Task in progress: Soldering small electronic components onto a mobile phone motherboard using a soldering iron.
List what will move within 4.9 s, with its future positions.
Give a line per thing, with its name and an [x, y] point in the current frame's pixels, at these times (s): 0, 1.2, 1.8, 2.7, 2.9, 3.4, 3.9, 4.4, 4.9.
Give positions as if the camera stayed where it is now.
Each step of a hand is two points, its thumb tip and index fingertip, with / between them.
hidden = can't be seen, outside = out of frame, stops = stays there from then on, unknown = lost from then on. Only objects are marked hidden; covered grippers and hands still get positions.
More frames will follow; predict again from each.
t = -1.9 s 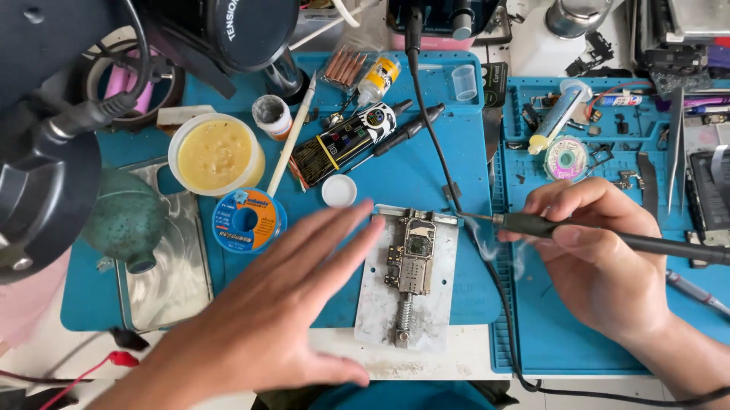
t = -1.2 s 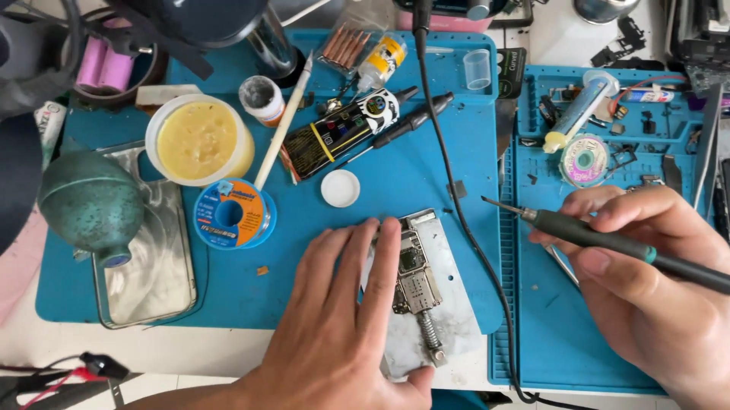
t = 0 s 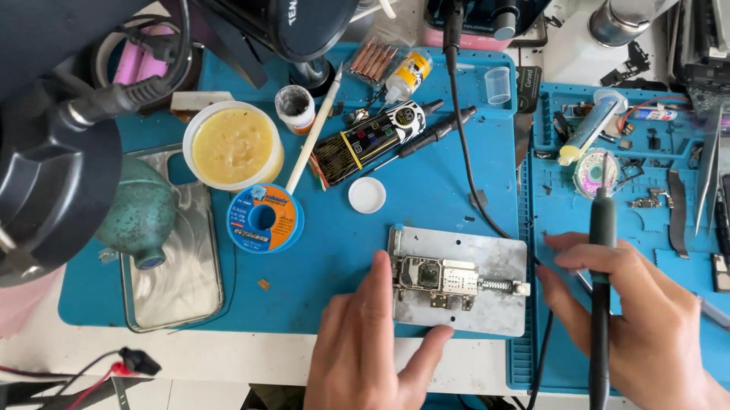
black soldering iron with green ring: [601, 273] [555, 330] [554, 329] [553, 328] stops
left hand: [452, 327]/[379, 258] [408, 341]/[412, 219] stops
right hand: [543, 286]/[568, 263] [511, 325]/[518, 303] [510, 327]/[518, 310] [512, 327]/[515, 309] [512, 326]/[517, 308] [511, 326]/[517, 309] [509, 327]/[515, 308] stops

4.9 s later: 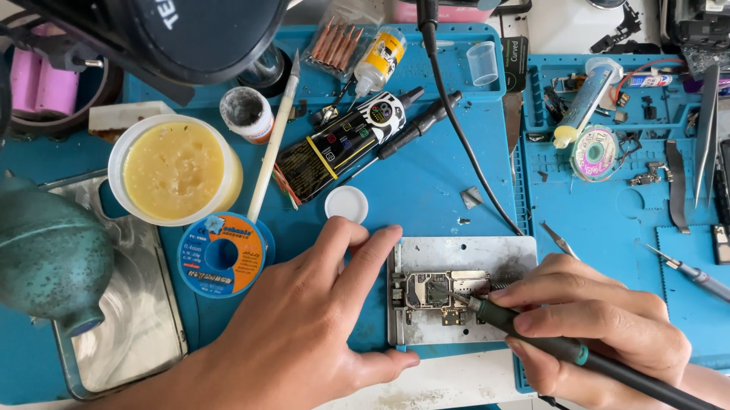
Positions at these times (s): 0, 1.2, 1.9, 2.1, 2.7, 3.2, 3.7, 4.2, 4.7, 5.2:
black soldering iron with green ring: [562, 347] [570, 346] [567, 348] [562, 344] [564, 340] [567, 339] [568, 344] [570, 342] [573, 341] [578, 340]
right hand: [518, 349]/[519, 323] [524, 349]/[528, 323] [521, 347]/[523, 322] [522, 349]/[519, 321] [523, 344]/[520, 317] [524, 345]/[524, 320] [524, 350]/[522, 326] [526, 345]/[525, 321] [528, 340]/[531, 319] [535, 341]/[534, 322]

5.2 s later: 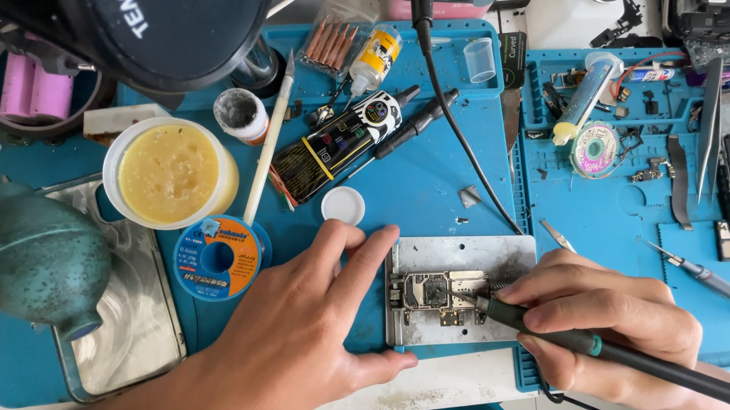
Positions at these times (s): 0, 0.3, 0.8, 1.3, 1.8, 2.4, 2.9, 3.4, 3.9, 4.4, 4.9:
metal PCB holder with clamped phone motherboard: [461, 289] [461, 290] [461, 290] [461, 291] [463, 290] [461, 290] [462, 290] [440, 286] stops
black soldering iron with green ring: [575, 339] [573, 345] [580, 339] [573, 341] [578, 342] [561, 344] [564, 343] [577, 278] [553, 279] [553, 276] [549, 284]
left hand: [412, 365]/[394, 228] [411, 365]/[393, 229] [411, 365]/[393, 229] [410, 367]/[394, 229] [410, 364]/[395, 228] [411, 366]/[394, 229] [411, 366]/[396, 229] [381, 329]/[384, 208] [378, 324]/[387, 215] stops
right hand: [531, 341]/[531, 322] [529, 349]/[527, 328] [532, 342]/[536, 321] [529, 347]/[532, 322] [531, 346]/[532, 324] [520, 348]/[522, 323] [520, 345]/[518, 320] [524, 295]/[520, 275] [509, 293]/[500, 267] [505, 295]/[499, 273] [502, 299]/[493, 278]

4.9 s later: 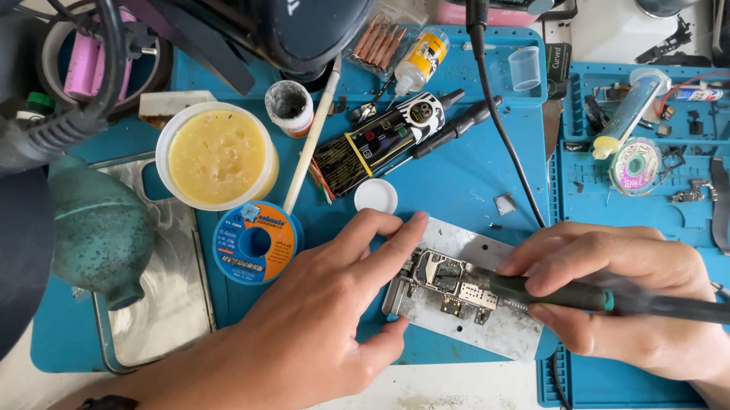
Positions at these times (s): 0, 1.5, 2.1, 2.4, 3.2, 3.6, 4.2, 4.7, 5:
black soldering iron with green ring: [587, 297] [588, 301] [588, 307] [588, 311] [588, 311] [592, 305] [592, 306] [609, 305] [635, 295]
right hand: [535, 309]/[528, 287] [536, 314]/[531, 292] [533, 315]/[528, 296] [533, 321]/[525, 301] [532, 316]/[529, 301] [536, 312]/[534, 294] [535, 311]/[532, 295] [548, 315]/[552, 297] [581, 301]/[586, 280]

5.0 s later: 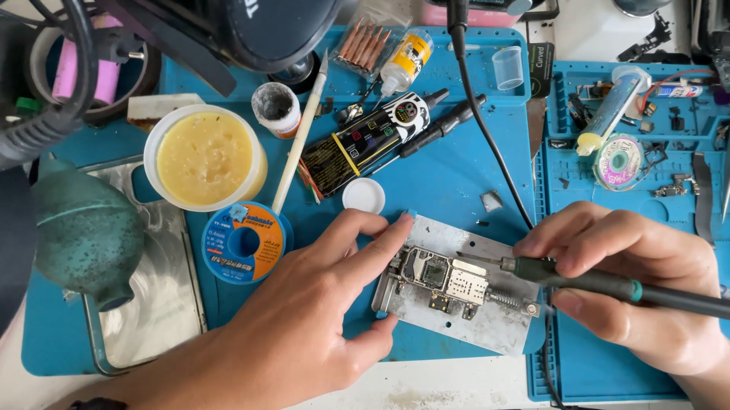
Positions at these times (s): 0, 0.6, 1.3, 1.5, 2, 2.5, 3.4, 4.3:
metal PCB holder with clamped phone motherboard: [459, 285] [439, 320] [435, 320] [436, 321] [438, 322] [437, 321] [439, 323] [443, 323]
black soldering iron with green ring: [614, 286] [587, 323] [568, 331] [565, 331] [563, 330] [563, 334] [567, 333] [621, 279]
left hand: [396, 318]/[411, 216] [371, 284]/[422, 237] [371, 278]/[420, 240] [368, 279]/[420, 241] [371, 279]/[422, 239] [368, 279]/[422, 239] [369, 280]/[421, 237] [382, 278]/[421, 238]
right hand: [562, 293]/[567, 272] [534, 328]/[542, 301] [516, 335]/[520, 313] [514, 336]/[518, 315] [514, 333]/[519, 315] [511, 335]/[516, 319] [515, 333]/[521, 317] [584, 279]/[576, 260]

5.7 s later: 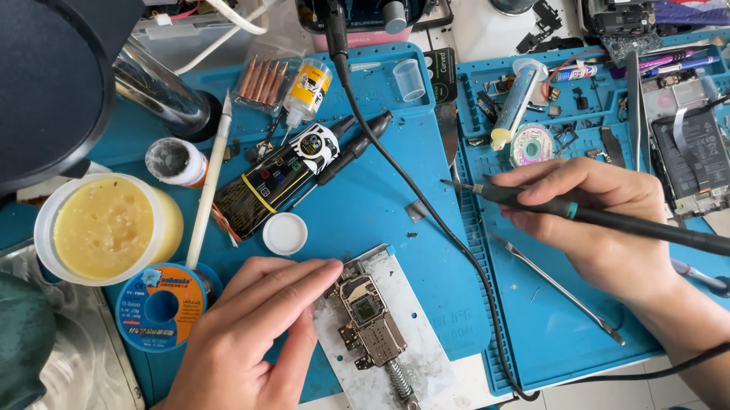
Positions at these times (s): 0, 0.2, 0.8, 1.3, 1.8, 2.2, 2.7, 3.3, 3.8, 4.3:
black soldering iron with green ring: [559, 208] [566, 202] [588, 208] [553, 252] [555, 277] [576, 233] [571, 220] [542, 314] [541, 320] [601, 254]
right hand: [514, 217]/[526, 203] [522, 218]/[536, 197] [551, 222]/[558, 198] [515, 255]/[523, 250] [517, 272]/[521, 270] [533, 250]/[547, 230] [536, 242]/[548, 222] [496, 295]/[505, 294] [501, 290]/[524, 299] [557, 266]/[577, 246]

